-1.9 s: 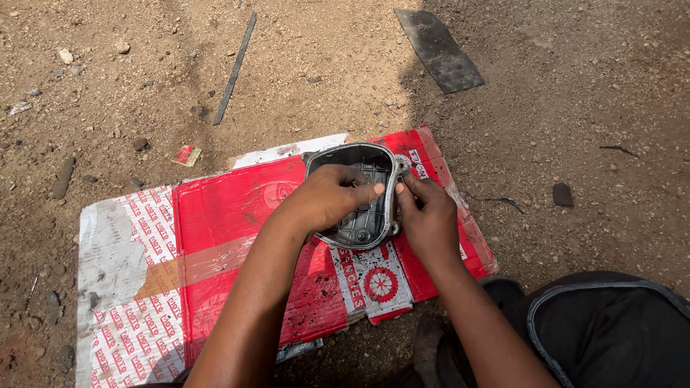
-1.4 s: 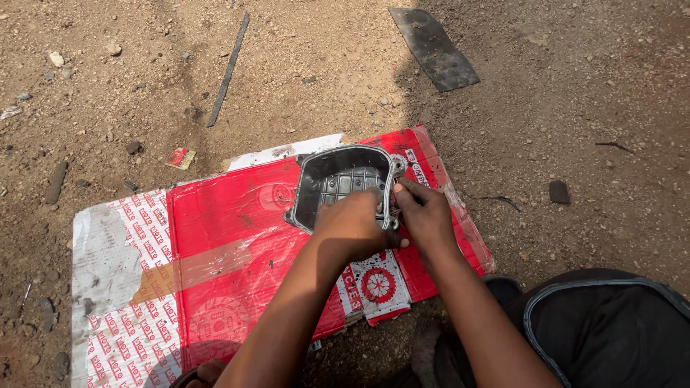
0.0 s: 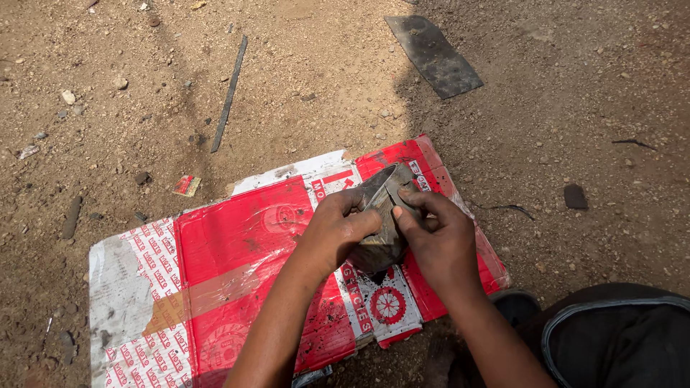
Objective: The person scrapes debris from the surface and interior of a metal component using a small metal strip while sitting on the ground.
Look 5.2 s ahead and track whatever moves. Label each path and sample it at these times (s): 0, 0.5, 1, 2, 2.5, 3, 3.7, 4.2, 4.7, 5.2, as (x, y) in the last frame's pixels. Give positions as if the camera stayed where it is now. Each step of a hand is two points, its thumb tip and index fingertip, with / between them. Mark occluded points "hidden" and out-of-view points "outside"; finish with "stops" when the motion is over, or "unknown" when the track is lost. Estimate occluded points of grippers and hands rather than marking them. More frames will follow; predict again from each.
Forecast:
grimy metal engine cover: (382, 216) (385, 218) (380, 218) (376, 210) (372, 215) (362, 210) (359, 211) (357, 203) (355, 206) (359, 201)
small metal scraper strip: (403, 202) (411, 201) (421, 199) (399, 198) (390, 208) (379, 214) (374, 215) (375, 211) stops
left hand: (374, 218)/(377, 218) (377, 219)/(380, 214) (372, 222)/(376, 215) (356, 212)/(363, 215) (352, 220)/(360, 216) (344, 222)/(354, 211) (336, 224)/(346, 215) (337, 220)/(348, 212) (337, 220)/(347, 214) (342, 216)/(346, 214)
right hand: (399, 213)/(403, 200) (404, 207)/(415, 201) (412, 208)/(413, 216) (416, 201)/(403, 225) (404, 209)/(399, 230) (397, 215)/(381, 232) (390, 210)/(373, 231) (390, 212)/(374, 232) (383, 210)/(368, 226) (389, 217)/(372, 234)

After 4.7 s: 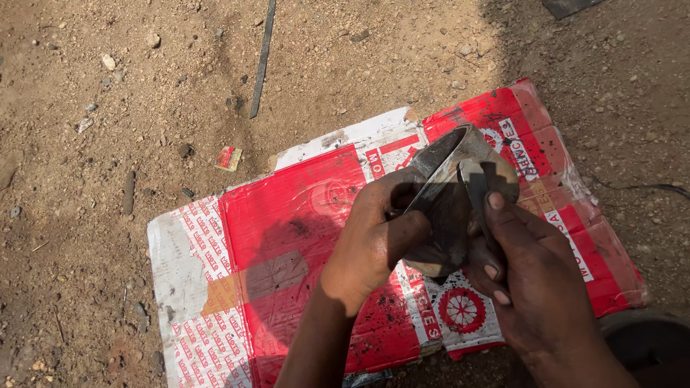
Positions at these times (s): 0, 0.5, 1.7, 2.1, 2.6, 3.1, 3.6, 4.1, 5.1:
grimy metal engine cover: (453, 198) (460, 191) (479, 197) (545, 208) (418, 245) (411, 243) (426, 238) stops
small metal scraper strip: (478, 196) (484, 191) (683, 146) outside (542, 250) (439, 212) (454, 185) (456, 186) (451, 196)
left hand: (423, 224)/(439, 207) (431, 221)/(438, 207) (425, 226)/(448, 211) (519, 223)/(501, 170) (341, 156)/(367, 163) (349, 161)/(374, 176) (355, 160)/(370, 179) stops
right hand: (499, 197)/(472, 221) (507, 205)/(476, 228) outside/(649, 170) outside/(662, 168) (646, 289)/(598, 230) (450, 257)/(483, 213) (462, 217)/(489, 182) (459, 212)/(495, 185) (461, 220)/(476, 200)

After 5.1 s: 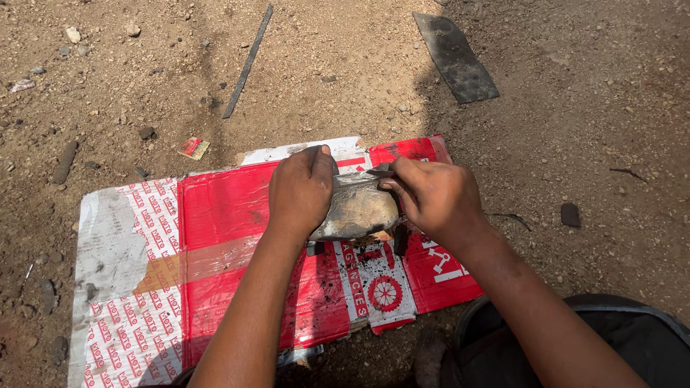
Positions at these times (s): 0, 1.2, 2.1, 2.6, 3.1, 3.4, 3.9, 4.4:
grimy metal engine cover: (356, 208) (366, 204) (371, 200) (374, 202) stops
small metal scraper strip: (382, 172) (408, 179) (421, 176) (407, 184) (458, 140) (468, 146) (409, 169) (410, 167)
left hand: (326, 149)/(325, 167) (321, 149)/(326, 172) (328, 155)/(331, 175) (345, 162)/(344, 172) (345, 159)/(342, 180) (338, 157)/(337, 178) (344, 158)/(342, 169) (341, 155)/(342, 170)
right hand: (386, 187)/(394, 175) (411, 183)/(413, 208) (431, 178)/(439, 205) (413, 182)/(420, 214) (465, 132)/(461, 173) (478, 134)/(465, 151) (444, 155)/(432, 172) (417, 165)/(417, 184)

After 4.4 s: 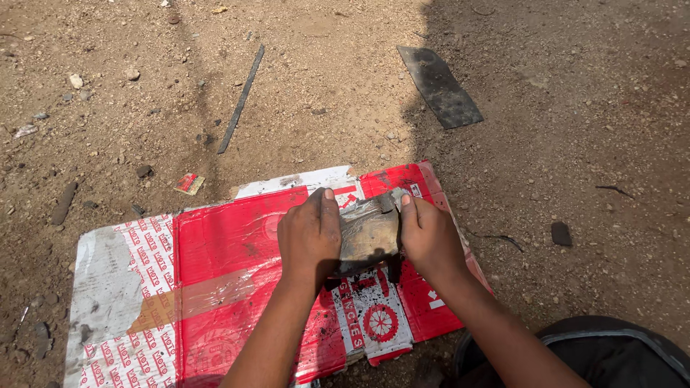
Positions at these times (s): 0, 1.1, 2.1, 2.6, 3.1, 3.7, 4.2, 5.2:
grimy metal engine cover: (367, 232) (368, 234) (365, 235) (365, 233) (362, 233) (357, 231) (359, 226) (352, 232)
small metal scraper strip: (399, 198) (399, 196) (395, 197) (392, 196) (389, 189) (386, 199) (385, 188) (379, 200)
left hand: (329, 191)/(332, 204) (335, 193)/(336, 202) (330, 191)/(332, 209) (331, 197)/(331, 212) (327, 193)/(328, 206) (318, 193)/(319, 208) (321, 188)/(322, 205) (313, 207)/(303, 219)
right hand: (405, 196)/(407, 214) (405, 200)/(406, 214) (401, 200)/(401, 215) (398, 201)/(399, 214) (394, 191)/(396, 204) (389, 200)/(391, 213) (393, 192)/(394, 213) (381, 197)/(388, 212)

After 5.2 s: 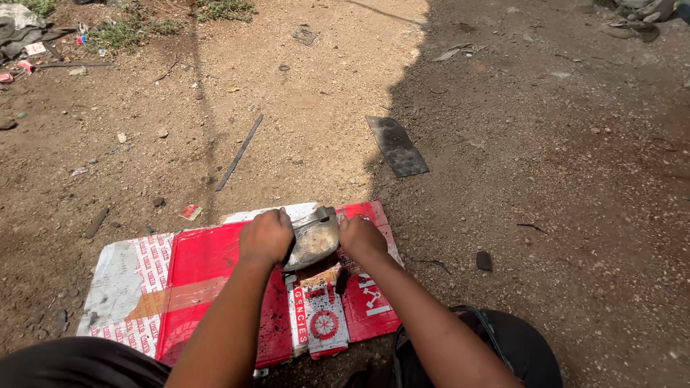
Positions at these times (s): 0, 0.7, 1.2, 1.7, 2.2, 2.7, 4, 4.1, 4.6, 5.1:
grimy metal engine cover: (313, 239) (305, 240) (301, 228) (305, 226) (304, 223) (299, 225) (299, 222) stops
small metal scraper strip: (341, 220) (327, 207) (323, 205) (342, 198) (337, 195) (324, 199) (330, 198) (330, 195) stops
left hand: (282, 214)/(276, 226) (277, 209)/(276, 228) (272, 206)/(273, 223) (275, 204)/(277, 221) (272, 200)/(275, 217) stops
right hand: (341, 216)/(349, 231) (330, 205)/(335, 220) (330, 205)/(340, 226) (345, 197)/(351, 217) (336, 199)/(342, 221) (327, 196)/(334, 219) stops

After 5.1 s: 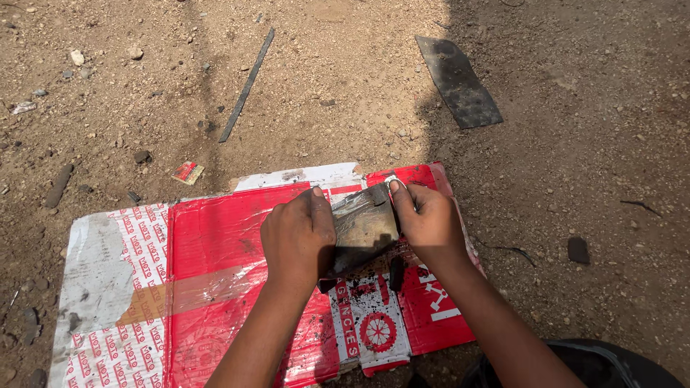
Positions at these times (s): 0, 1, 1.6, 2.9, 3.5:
small metal scraper strip: (394, 182) (398, 194) (391, 198) (392, 198) (401, 190)
left hand: (318, 194)/(319, 222) (321, 197)/(322, 227) (319, 193)/(321, 220) (322, 195)/(323, 220) (365, 228)/(360, 242)

